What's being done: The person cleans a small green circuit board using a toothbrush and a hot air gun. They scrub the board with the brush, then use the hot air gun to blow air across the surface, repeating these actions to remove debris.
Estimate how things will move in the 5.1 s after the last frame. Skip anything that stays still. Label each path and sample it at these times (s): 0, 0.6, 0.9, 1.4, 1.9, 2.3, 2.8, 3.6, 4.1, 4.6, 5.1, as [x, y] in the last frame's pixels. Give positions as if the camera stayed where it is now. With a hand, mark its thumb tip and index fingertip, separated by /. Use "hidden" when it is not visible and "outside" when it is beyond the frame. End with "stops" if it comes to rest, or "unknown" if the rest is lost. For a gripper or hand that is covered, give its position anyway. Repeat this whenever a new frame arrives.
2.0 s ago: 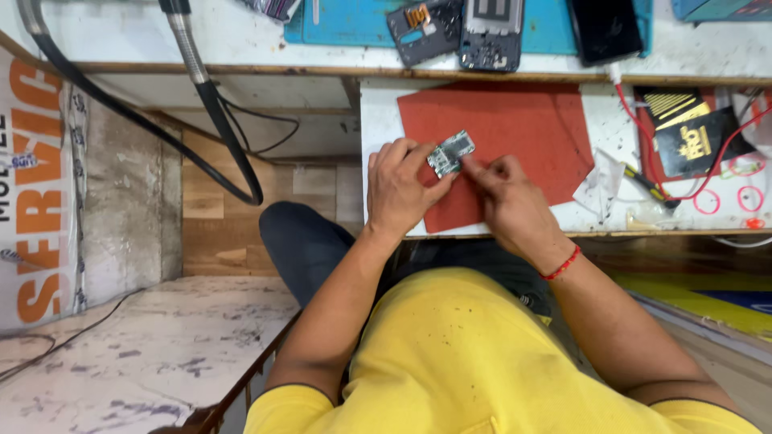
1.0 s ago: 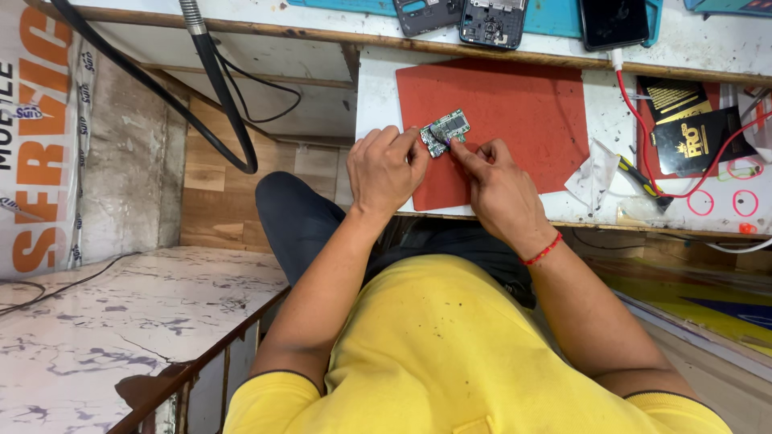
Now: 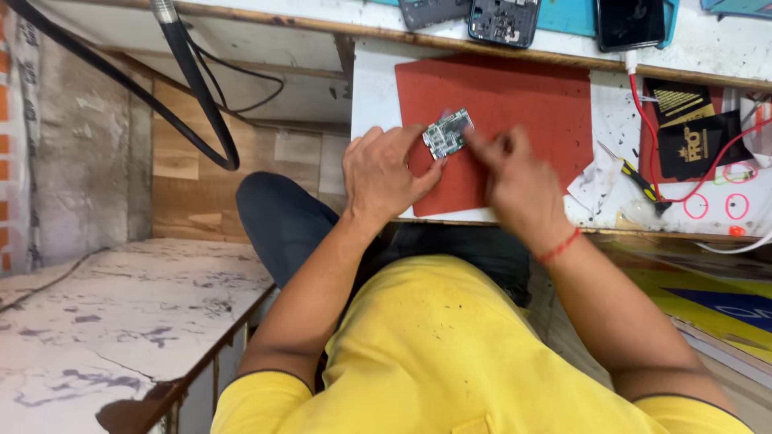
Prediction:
purple and green toothbrush: [454, 123] [449, 128] [442, 146] [440, 131] [450, 141] [467, 120] [467, 125] [450, 143] [451, 135] [443, 131] [435, 143]
right hand: [497, 163]/[465, 133] [488, 174]/[455, 141] [489, 188]/[454, 148] [483, 178]/[453, 136] [493, 188]/[460, 151] [504, 168]/[480, 128] [502, 166]/[476, 120] [490, 180]/[454, 137] [488, 173]/[456, 131] stops

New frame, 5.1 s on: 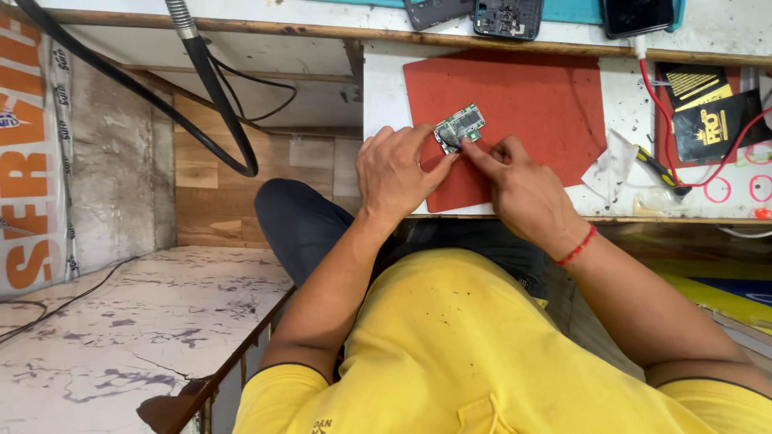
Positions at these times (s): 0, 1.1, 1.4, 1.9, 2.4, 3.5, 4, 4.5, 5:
small green circuit board: [460, 128] [457, 128] [459, 125] [464, 121] [462, 129] [456, 117] [448, 110] [444, 107] [440, 105]
purple and green toothbrush: [450, 137] [476, 109] [471, 121] [461, 127] [448, 139] [449, 123] [437, 114] [442, 118] [434, 124]
right hand: [501, 161]/[465, 124] [505, 151]/[471, 117] [508, 152]/[469, 114] [505, 166]/[468, 126] [497, 175]/[461, 142] [500, 130]/[457, 104] [488, 128]/[448, 105] [493, 150]/[454, 116] [489, 148]/[454, 116]

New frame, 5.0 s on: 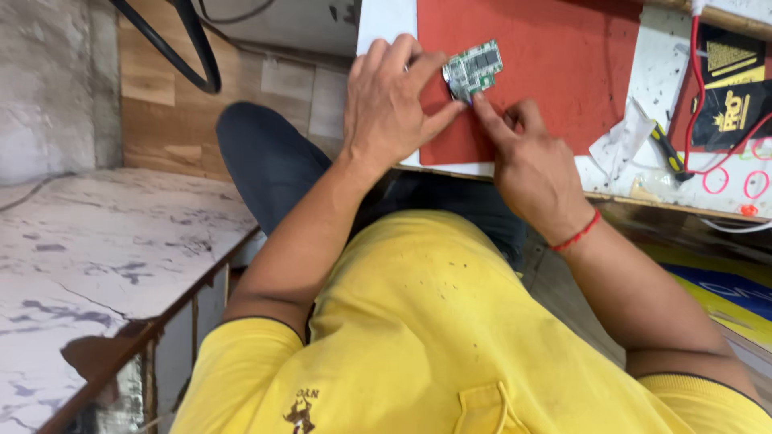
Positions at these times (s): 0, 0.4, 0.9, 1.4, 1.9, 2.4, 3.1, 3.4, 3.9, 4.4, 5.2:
purple and green toothbrush: [462, 90] [488, 49] [470, 69] [488, 43] [483, 47] [452, 50] [441, 92] [453, 84] [446, 94] [444, 94] [487, 47]
left hand: [459, 102]/[442, 55] [460, 103]/[443, 56] [460, 95]/[442, 47] [458, 103]/[441, 54] [456, 104]/[433, 62] [453, 108]/[437, 61] [445, 110]/[436, 62] [445, 111]/[436, 66] [445, 116]/[431, 59] [444, 112]/[435, 63] [447, 110]/[432, 66]
right hand: [517, 127]/[486, 85] [523, 97]/[495, 40] [527, 115]/[495, 65] [522, 101]/[496, 57] [511, 109]/[484, 69] [495, 112]/[455, 47] [491, 138]/[459, 94] [492, 134]/[462, 90] [485, 143]/[455, 95] [495, 148]/[465, 98] [510, 117]/[484, 60]

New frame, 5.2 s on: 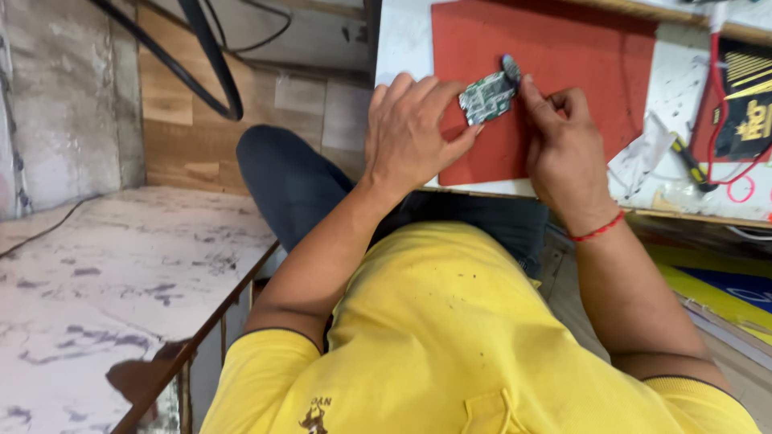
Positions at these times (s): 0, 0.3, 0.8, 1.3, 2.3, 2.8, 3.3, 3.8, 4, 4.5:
purple and green toothbrush: [513, 70] [495, 64] [514, 72] [480, 80] [519, 59] [519, 69] [515, 84] [513, 80] [513, 64] [505, 62]
right hand: [537, 135]/[510, 82] [511, 118]/[485, 65] [541, 133]/[516, 86] [516, 138]/[481, 80] [539, 117]/[511, 64] [542, 122]/[511, 65] [546, 144]/[524, 96] [541, 132]/[510, 84] [545, 128]/[512, 88] [545, 116]/[514, 79]

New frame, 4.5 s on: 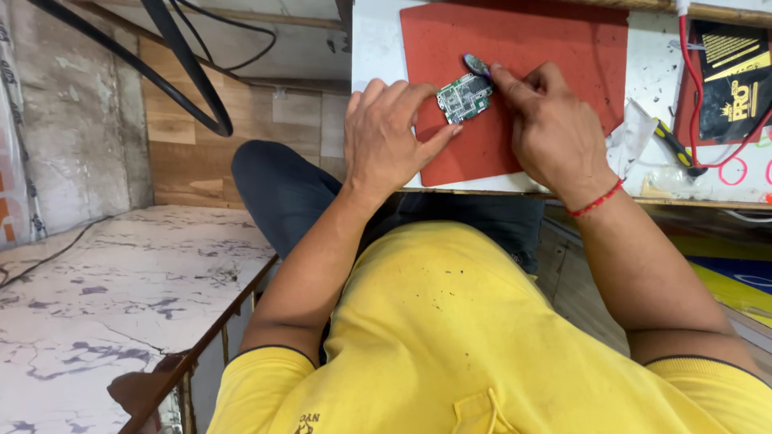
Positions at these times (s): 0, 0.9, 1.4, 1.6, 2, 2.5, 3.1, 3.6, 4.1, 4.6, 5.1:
small green circuit board: [464, 98] [461, 89] [466, 91] [466, 96] [459, 92] [463, 91] [464, 95] [465, 98] [452, 112] [462, 111] [439, 96]
purple and green toothbrush: [479, 66] [460, 99] [454, 111] [466, 104] [474, 70] [460, 89] [478, 75] [484, 68] [465, 73] [465, 103] [519, 29]
left hand: [456, 134]/[435, 93] [446, 127]/[422, 72] [450, 129]/[434, 80] [455, 131]/[434, 83] [451, 128]/[432, 86] [451, 129]/[429, 89] [447, 132]/[420, 79] [454, 136]/[434, 95] [444, 141]/[430, 101] [445, 157]/[440, 106] outside
right hand: [522, 115]/[489, 82] [501, 138]/[467, 98] [512, 140]/[470, 116] [526, 135]/[485, 96] [511, 133]/[482, 88] [506, 141]/[472, 97] [505, 136]/[476, 96] [518, 127]/[486, 82] [507, 131]/[475, 84] [508, 122]/[455, 106] [536, 77]/[521, 31]

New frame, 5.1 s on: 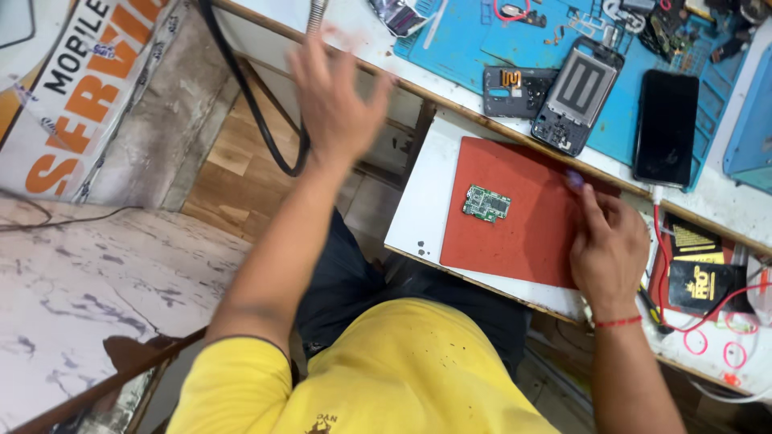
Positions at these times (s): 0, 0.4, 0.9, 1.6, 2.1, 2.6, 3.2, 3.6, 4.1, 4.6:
small green circuit board: [486, 204] [486, 204] [486, 204] [486, 204] [508, 210] [505, 215] [506, 208] stops
purple and green toothbrush: [577, 183] [634, 232] stops
black hot air gun with hose: hidden outside [514, 221] [438, 212] [420, 205] [437, 203] [437, 208] [434, 201] stops
left hand: [395, 78]/[366, 46] outside [474, 242]/[460, 229] [463, 217]/[468, 209] [443, 197]/[444, 193] [468, 199]/[462, 189] [469, 203]/[463, 192] [467, 198]/[461, 184] [476, 209]/[470, 194] [476, 205]/[467, 192]
right hand: [582, 217]/[580, 182] [561, 235]/[591, 202] [543, 231]/[552, 217] [548, 243]/[567, 202] [527, 218]/[529, 189] [524, 215]/[529, 192] [528, 215]/[531, 193] [532, 214]/[531, 192] [528, 213]/[530, 189] [528, 208]/[532, 186]

